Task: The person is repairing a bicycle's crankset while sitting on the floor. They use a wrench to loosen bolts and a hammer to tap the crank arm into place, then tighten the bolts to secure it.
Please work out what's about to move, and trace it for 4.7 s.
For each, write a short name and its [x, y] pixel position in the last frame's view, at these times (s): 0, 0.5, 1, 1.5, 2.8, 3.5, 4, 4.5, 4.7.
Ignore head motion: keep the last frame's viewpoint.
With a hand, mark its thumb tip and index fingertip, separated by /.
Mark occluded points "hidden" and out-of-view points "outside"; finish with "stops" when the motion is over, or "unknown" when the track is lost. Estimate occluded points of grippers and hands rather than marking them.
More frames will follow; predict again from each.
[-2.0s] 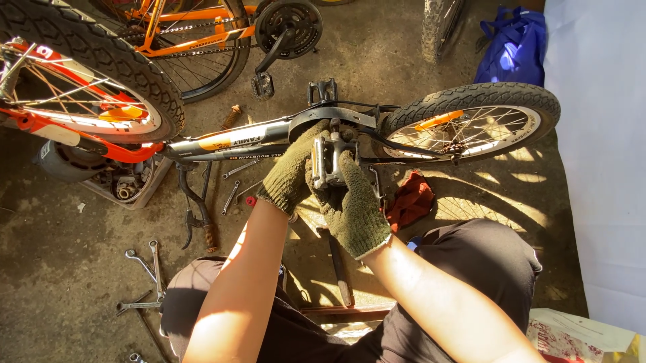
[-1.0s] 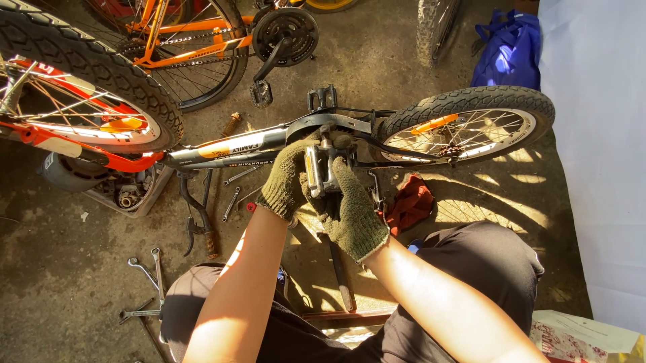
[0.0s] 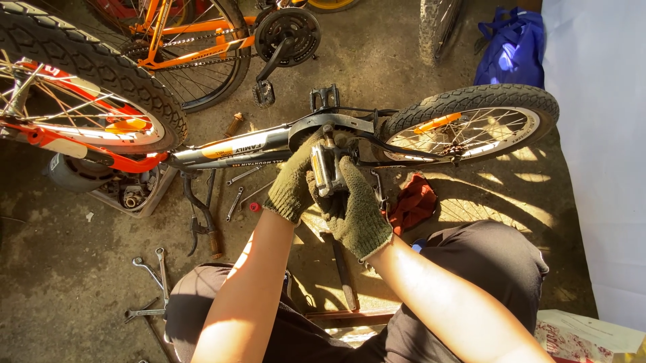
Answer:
left hand: [306, 125]/[330, 137] [327, 135]/[331, 125] [316, 138]/[326, 135] [321, 149]/[331, 136] [326, 151]/[333, 140] [319, 142]/[330, 137] [323, 138]/[332, 140] [316, 158]/[314, 134] [337, 155]/[316, 132]
right hand: [346, 161]/[322, 157] [343, 161]/[327, 173] [346, 159]/[333, 169] [338, 163]/[317, 173] [319, 154]/[325, 174] [334, 161]/[333, 170] [334, 170]/[332, 172] [336, 165]/[346, 170] [330, 154]/[338, 157]

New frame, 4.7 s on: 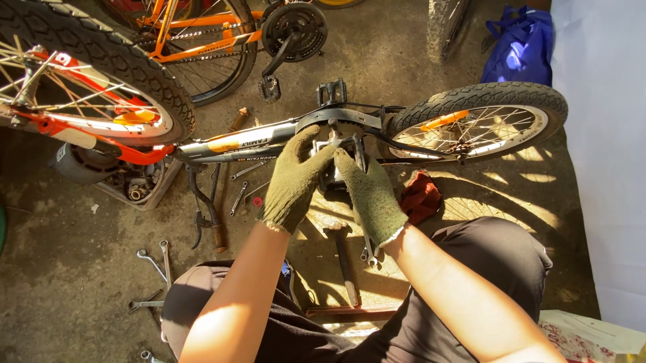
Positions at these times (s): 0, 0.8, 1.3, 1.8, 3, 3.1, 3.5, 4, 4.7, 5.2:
silver bicycle pedal: [337, 162] [347, 158] [350, 157] [352, 157] [350, 158] [350, 158] [353, 158] [353, 151] [347, 148] [343, 151]
left hand: [340, 151]/[319, 129] [350, 145]/[329, 115] [350, 144]/[327, 112] [350, 141]/[325, 110] [352, 137]/[329, 113] [352, 137]/[324, 112] [355, 143]/[328, 113] [360, 142]/[347, 116] [351, 140]/[339, 118] [345, 137]/[333, 131]
right hand: [332, 151]/[340, 155] [339, 130]/[345, 121] [335, 128]/[351, 123] [342, 128]/[358, 106] [343, 130]/[348, 127] [343, 130]/[345, 128] [362, 119]/[338, 114] [417, 122]/[392, 124] [365, 231]/[362, 223] [371, 206]/[364, 203]

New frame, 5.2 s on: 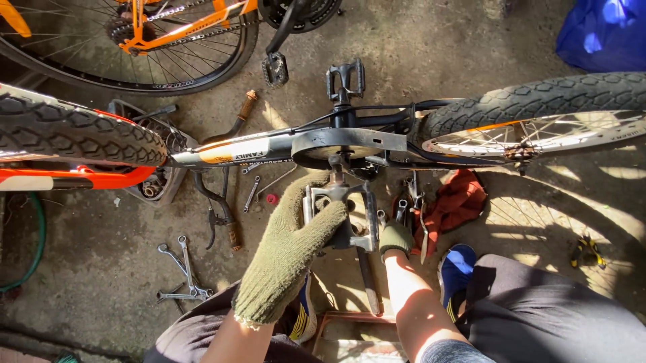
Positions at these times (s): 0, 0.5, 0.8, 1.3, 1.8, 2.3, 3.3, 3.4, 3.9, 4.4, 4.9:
silver bicycle pedal: [341, 216] [337, 215] [317, 224] [329, 233] [338, 233] [325, 244] [326, 215] [331, 212] [335, 194] stops
long silver combination wrench: [385, 238] [390, 215] [427, 187] [472, 237] [422, 232] [405, 216] [391, 206] [397, 191] [379, 184] [349, 211] [318, 206]
left hand: [341, 208]/[330, 178] [339, 209]/[317, 171] [297, 212]/[285, 167] [313, 211]/[311, 176] [319, 218]/[325, 183] [305, 214]/[314, 181] [306, 189]/[317, 168] [299, 188]/[315, 173] [345, 192]/[341, 164] [340, 185]/[330, 154] [314, 223]/[306, 200]
right hand: [398, 204]/[391, 197] [376, 203]/[378, 202] [402, 180]/[406, 182] [493, 181]/[489, 162] [474, 179]/[481, 184] [472, 155]/[460, 163] [426, 159]/[427, 155] [424, 154]/[424, 150] [400, 153]/[395, 151] [382, 160]/[371, 179] [369, 172]/[366, 178]

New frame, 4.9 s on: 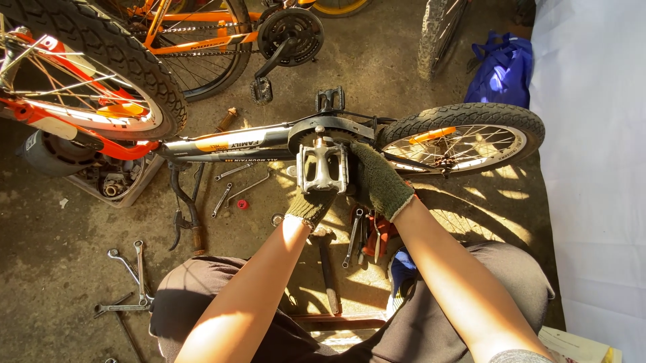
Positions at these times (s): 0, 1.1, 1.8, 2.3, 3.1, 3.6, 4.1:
silver bicycle pedal: [322, 168] [320, 159] [325, 153] [332, 156] [343, 156] [338, 146] [336, 149]
long silver combination wrench: [315, 161] [301, 157] [266, 99] [342, 78] [377, 106] [385, 104] [363, 144]
left hand: [297, 204]/[291, 184] [322, 155]/[318, 136] [288, 111]/[297, 117] [383, 108]/[356, 114] [375, 175]/[331, 116] [353, 163]/[327, 121] [350, 137]/[322, 115]
right hand: [347, 149]/[344, 157] [327, 160]/[340, 152] [332, 144]/[343, 126] [326, 129]/[335, 128] [343, 120]/[344, 121] [347, 121]/[347, 111] [346, 125]/[343, 130]

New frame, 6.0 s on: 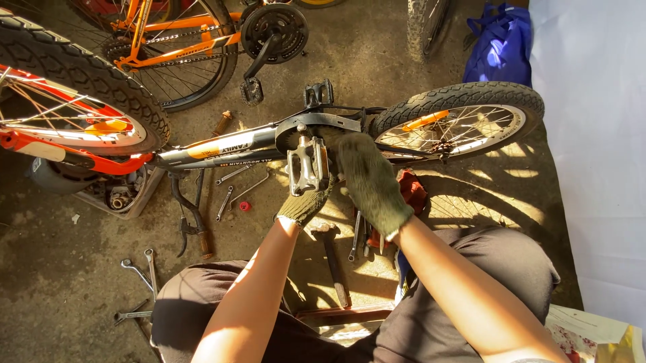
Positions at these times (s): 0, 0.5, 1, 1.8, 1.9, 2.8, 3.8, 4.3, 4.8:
long silver combination wrench: hidden hidden hidden hidden hidden hidden hidden [244, 116] [342, 96]
left hand: [327, 170]/[323, 147] [309, 171]/[311, 169] [315, 172]/[312, 154] [307, 167]/[307, 161] [304, 166]/[301, 163] [317, 181]/[314, 176] [313, 172]/[311, 150] [275, 132]/[278, 128] [372, 109]/[385, 49]
right hand: [334, 149]/[337, 150] [309, 159]/[319, 129] [312, 157]/[320, 127] [312, 157]/[318, 131] [312, 157]/[316, 132] [317, 157]/[318, 127] [311, 164]/[319, 134] [309, 159]/[311, 116] [319, 140]/[316, 138]

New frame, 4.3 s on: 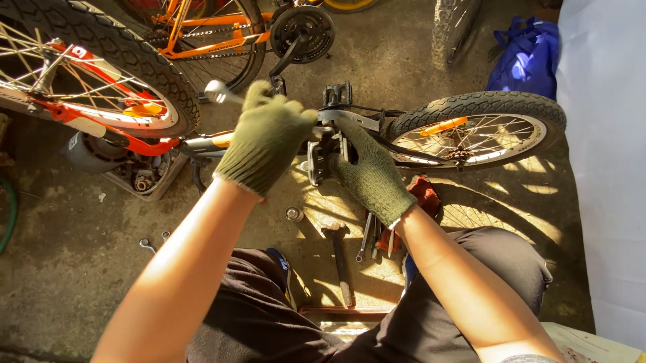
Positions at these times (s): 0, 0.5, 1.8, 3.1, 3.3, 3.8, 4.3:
silver bicycle pedal: [326, 158] hidden [306, 150] [357, 164] [361, 160] [349, 151] [318, 152]
long silver combination wrench: [264, 109] [361, 93] [379, 135] [317, 153] [310, 141] [289, 129] [287, 99]
left hand: [293, 126]/[296, 123] [390, 108]/[406, 50] [368, 136]/[391, 119] [312, 150]/[292, 122] [277, 140]/[246, 125] [280, 111]/[279, 113] [304, 98]/[302, 77]
right hand: [325, 154]/[329, 113] [335, 136]/[333, 134] [394, 143]/[390, 128] [299, 133]/[308, 145] [301, 126]/[301, 141] [292, 165]/[290, 167] [325, 145]/[313, 150]

